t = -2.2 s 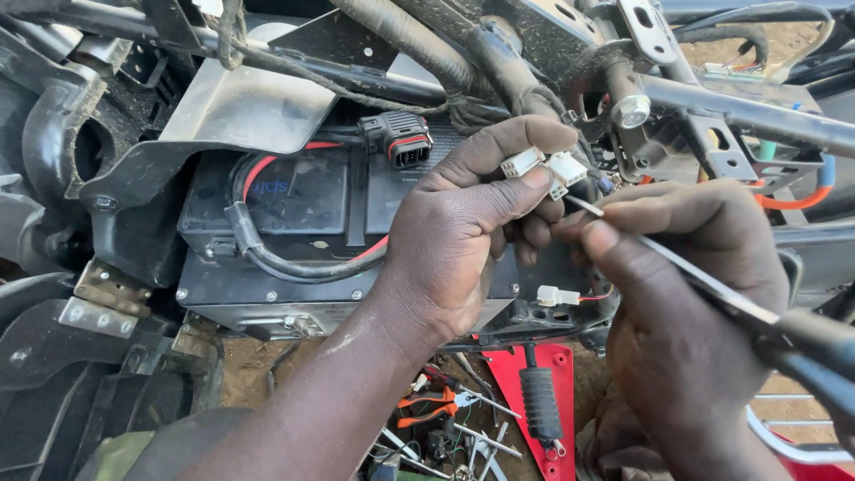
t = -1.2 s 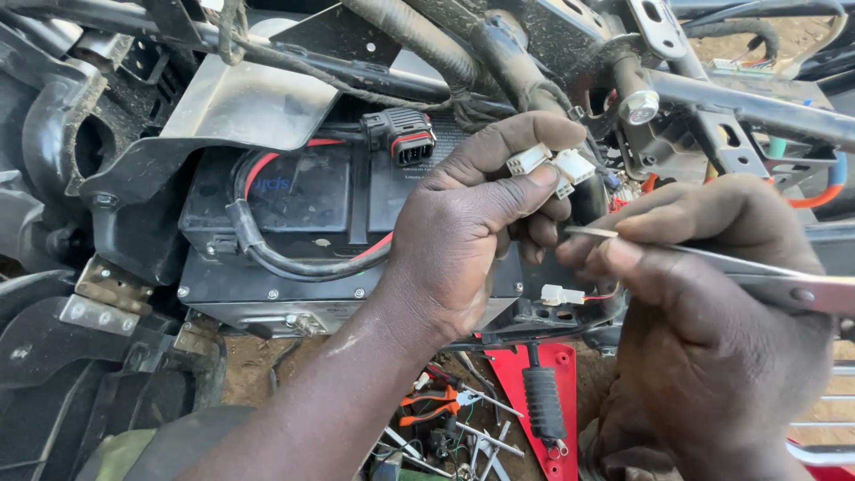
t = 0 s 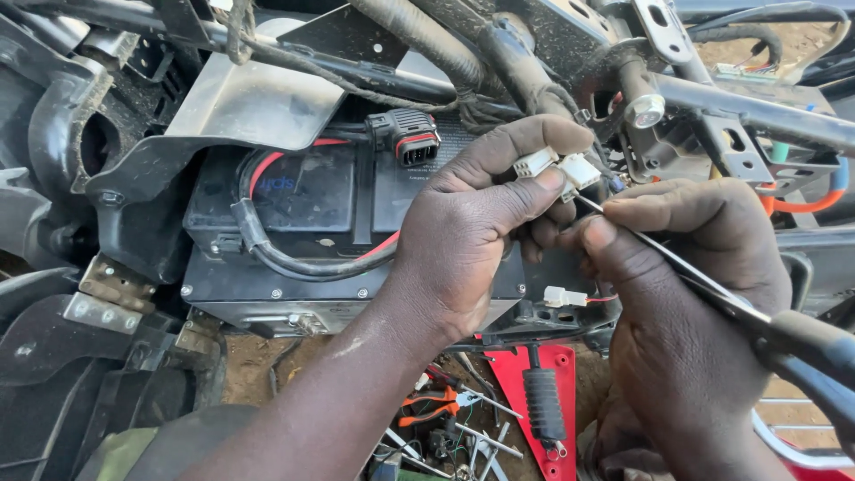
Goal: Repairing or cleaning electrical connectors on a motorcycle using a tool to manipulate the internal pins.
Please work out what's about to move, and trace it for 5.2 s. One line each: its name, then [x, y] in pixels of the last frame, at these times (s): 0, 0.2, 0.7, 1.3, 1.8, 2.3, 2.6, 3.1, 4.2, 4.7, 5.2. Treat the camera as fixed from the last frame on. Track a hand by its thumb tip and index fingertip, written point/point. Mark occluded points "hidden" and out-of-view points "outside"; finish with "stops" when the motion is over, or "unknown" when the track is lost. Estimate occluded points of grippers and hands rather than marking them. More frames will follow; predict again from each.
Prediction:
large metal scissors: [751, 318] [732, 318] [755, 316] [756, 321] [809, 308] [735, 327] [714, 323] [766, 309] [774, 323] [759, 328] [670, 316]
left hand: [559, 177]/[578, 139] [562, 176]/[580, 139] [558, 177]/[578, 138] [559, 176]/[579, 137] [558, 178]/[580, 141] [557, 176]/[580, 141] [557, 176]/[579, 140] [556, 176]/[577, 137] [543, 189]/[569, 110] [536, 184]/[566, 123] [554, 181]/[564, 117]
right hand: [586, 223]/[636, 222] [583, 220]/[626, 219] [591, 226]/[632, 221] [589, 225]/[636, 224] [603, 245]/[644, 239] [580, 232]/[627, 230] [572, 228]/[611, 231] [587, 228]/[635, 223] [612, 241]/[619, 225] [607, 231]/[643, 216] [589, 217]/[587, 190]

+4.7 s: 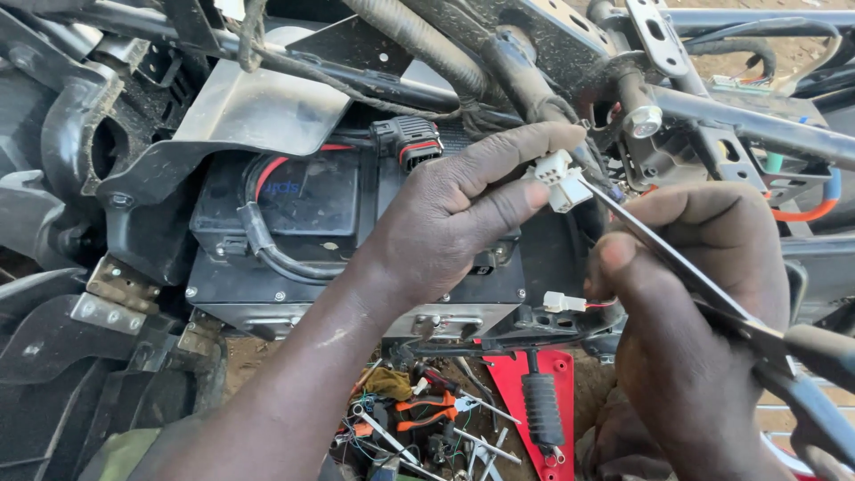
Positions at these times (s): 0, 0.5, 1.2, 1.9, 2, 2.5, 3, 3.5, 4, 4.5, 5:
large metal scissors: [759, 334] [673, 322] [652, 317] [659, 328] [659, 325] [553, 314] [637, 329] [697, 316] [671, 310] [723, 292] [670, 309]
bunch of white multi-pin connectors: [560, 179] [562, 178] [563, 179] [562, 179] [561, 179] [531, 169] [574, 181] stops
left hand: [543, 192]/[572, 133] [561, 189]/[571, 128] [561, 194]/[572, 130] [562, 196]/[571, 133] [561, 196]/[571, 133] [533, 181]/[540, 132] [568, 197]/[580, 143] [577, 200]/[586, 142] stops
right hand: [613, 238]/[647, 225] [594, 225]/[593, 198] [588, 224]/[590, 189] [582, 230]/[591, 222] [581, 228]/[589, 219] [544, 227]/[547, 189] [604, 240]/[594, 210] [621, 238]/[615, 211] [604, 224]/[604, 199] [632, 228]/[630, 200] [596, 237]/[606, 182]

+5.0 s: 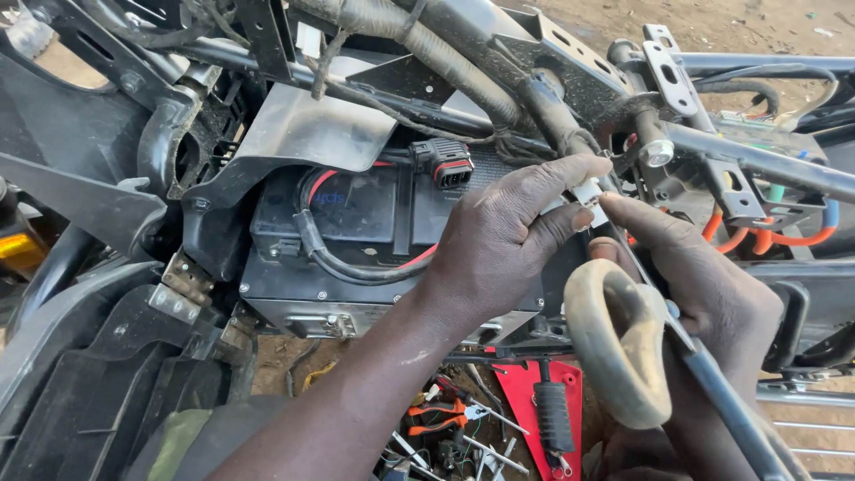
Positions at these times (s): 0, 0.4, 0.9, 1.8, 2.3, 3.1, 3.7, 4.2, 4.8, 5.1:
large metal scissors: [667, 310] [764, 297] [739, 303] [674, 297] [731, 309] [799, 309] [705, 303] [797, 306] [718, 305] [730, 308]
right hand: [603, 246]/[613, 199] [670, 233]/[646, 210] [652, 236]/[644, 212] [619, 251]/[623, 217] [640, 244]/[637, 218] [656, 241]/[633, 220] [626, 242]/[626, 215] [683, 236]/[664, 213] [630, 237]/[631, 212] [628, 247]/[630, 213]

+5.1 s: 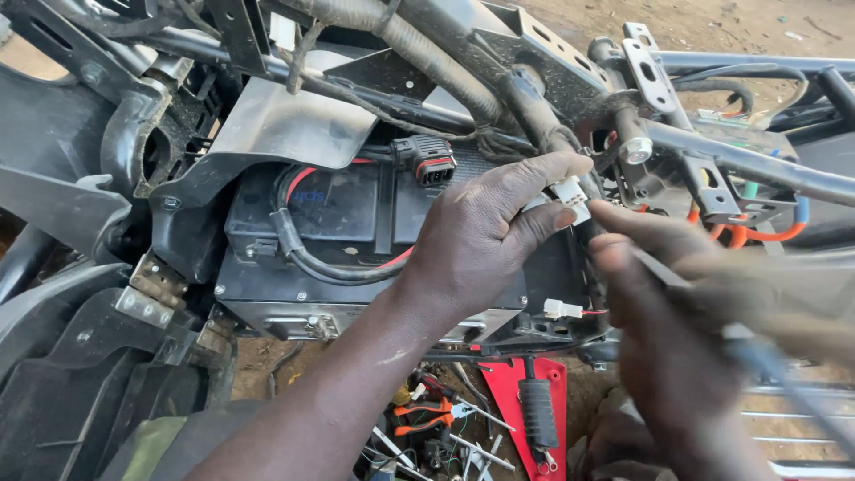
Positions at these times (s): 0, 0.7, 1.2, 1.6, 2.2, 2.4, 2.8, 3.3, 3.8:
large metal scissors: [708, 305] [653, 300] [730, 298] [653, 292] [705, 318] [707, 303] [648, 310] [752, 299] [744, 288]
right hand: [609, 246]/[611, 211] [594, 241]/[605, 203] [629, 235]/[619, 205] [595, 233]/[601, 203] [611, 255]/[612, 212] [620, 243]/[617, 211] [598, 251]/[599, 210] [636, 225]/[620, 199] [621, 230]/[619, 212]

